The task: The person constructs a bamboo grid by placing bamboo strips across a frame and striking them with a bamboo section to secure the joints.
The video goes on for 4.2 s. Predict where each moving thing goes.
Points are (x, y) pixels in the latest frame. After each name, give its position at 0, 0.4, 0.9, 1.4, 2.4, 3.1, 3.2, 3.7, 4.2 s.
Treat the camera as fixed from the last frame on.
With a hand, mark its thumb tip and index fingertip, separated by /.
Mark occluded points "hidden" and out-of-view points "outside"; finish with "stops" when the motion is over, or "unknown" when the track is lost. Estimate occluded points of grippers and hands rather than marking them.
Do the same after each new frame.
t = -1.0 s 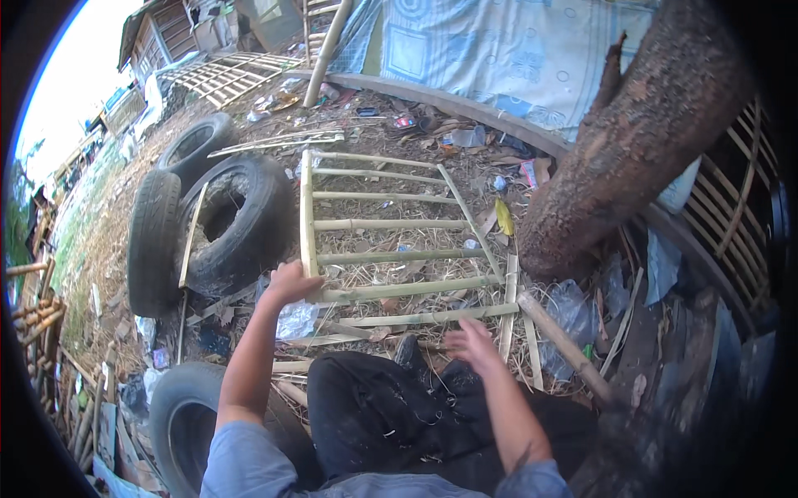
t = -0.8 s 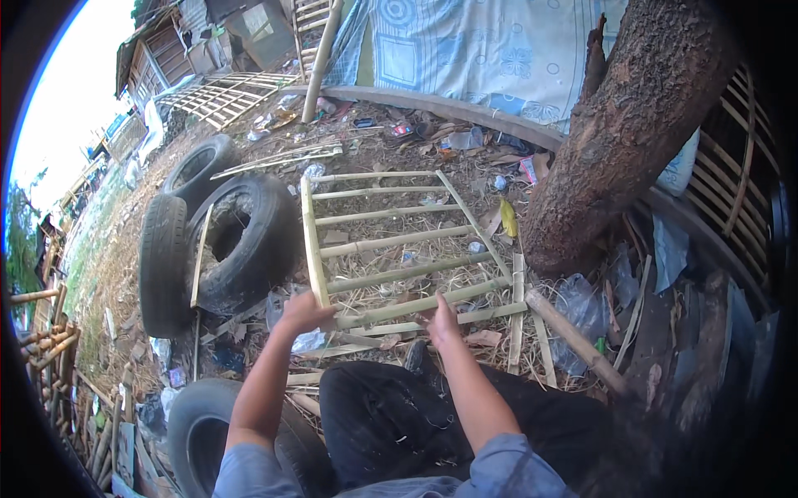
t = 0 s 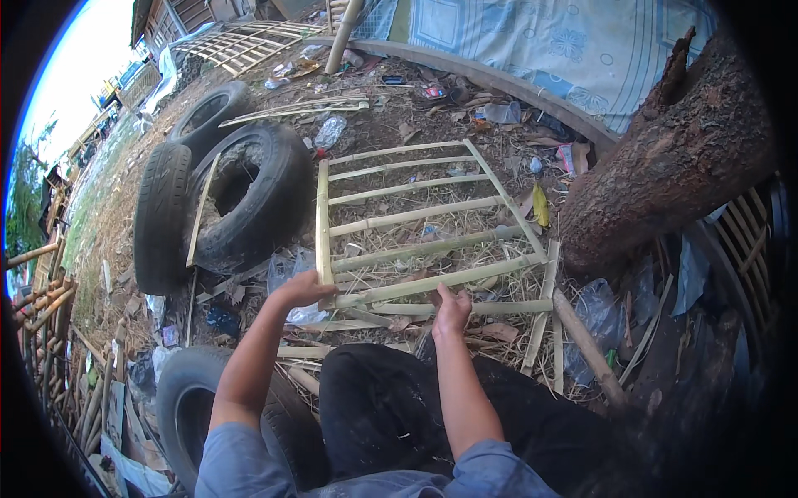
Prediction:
left hand: (335, 289)/(322, 285) (347, 292)/(336, 293) (367, 305)/(345, 295) (380, 367)/(368, 356) (389, 361)/(375, 347) outside outside outside outside
right hand: (439, 283)/(444, 280) (441, 265)/(444, 261) (452, 299)/(460, 294) (510, 400)/(524, 364) (493, 431)/(496, 402) outside/(453, 470) outside/(450, 474) unknown

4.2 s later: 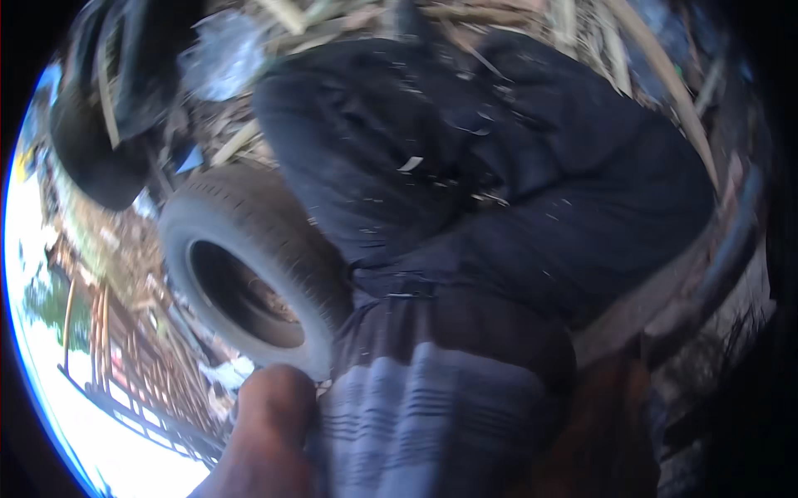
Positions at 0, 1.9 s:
right hand: (523, 452)/(487, 402) (612, 165)/(591, 153)

